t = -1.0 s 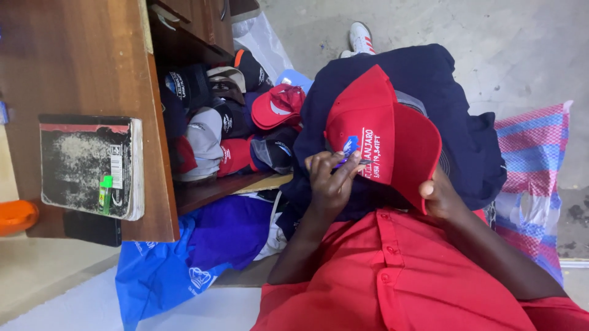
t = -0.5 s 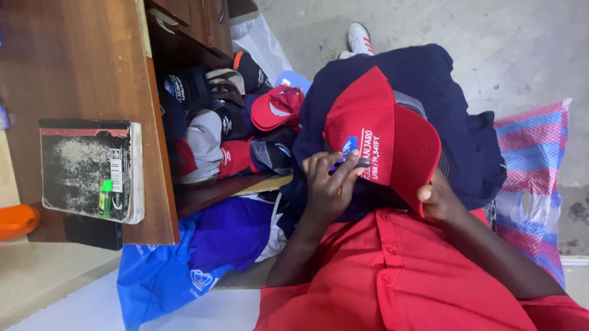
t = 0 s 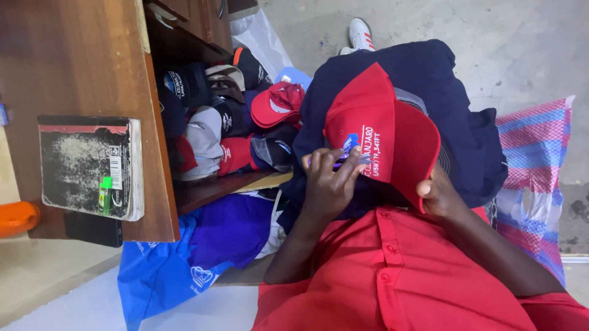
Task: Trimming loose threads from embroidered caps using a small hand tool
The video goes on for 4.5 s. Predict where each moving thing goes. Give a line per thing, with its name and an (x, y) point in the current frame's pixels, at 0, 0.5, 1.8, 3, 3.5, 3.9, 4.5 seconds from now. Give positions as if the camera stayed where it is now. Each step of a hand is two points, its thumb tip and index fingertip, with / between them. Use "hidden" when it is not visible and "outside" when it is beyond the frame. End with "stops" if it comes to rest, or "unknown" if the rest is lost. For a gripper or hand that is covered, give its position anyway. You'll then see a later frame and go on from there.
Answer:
right hand: (422, 190)/(401, 142) (426, 188)/(402, 141) (422, 194)/(397, 160) (415, 199)/(393, 162) (419, 202)/(398, 170) (420, 200)/(396, 156) (420, 199)/(395, 157)

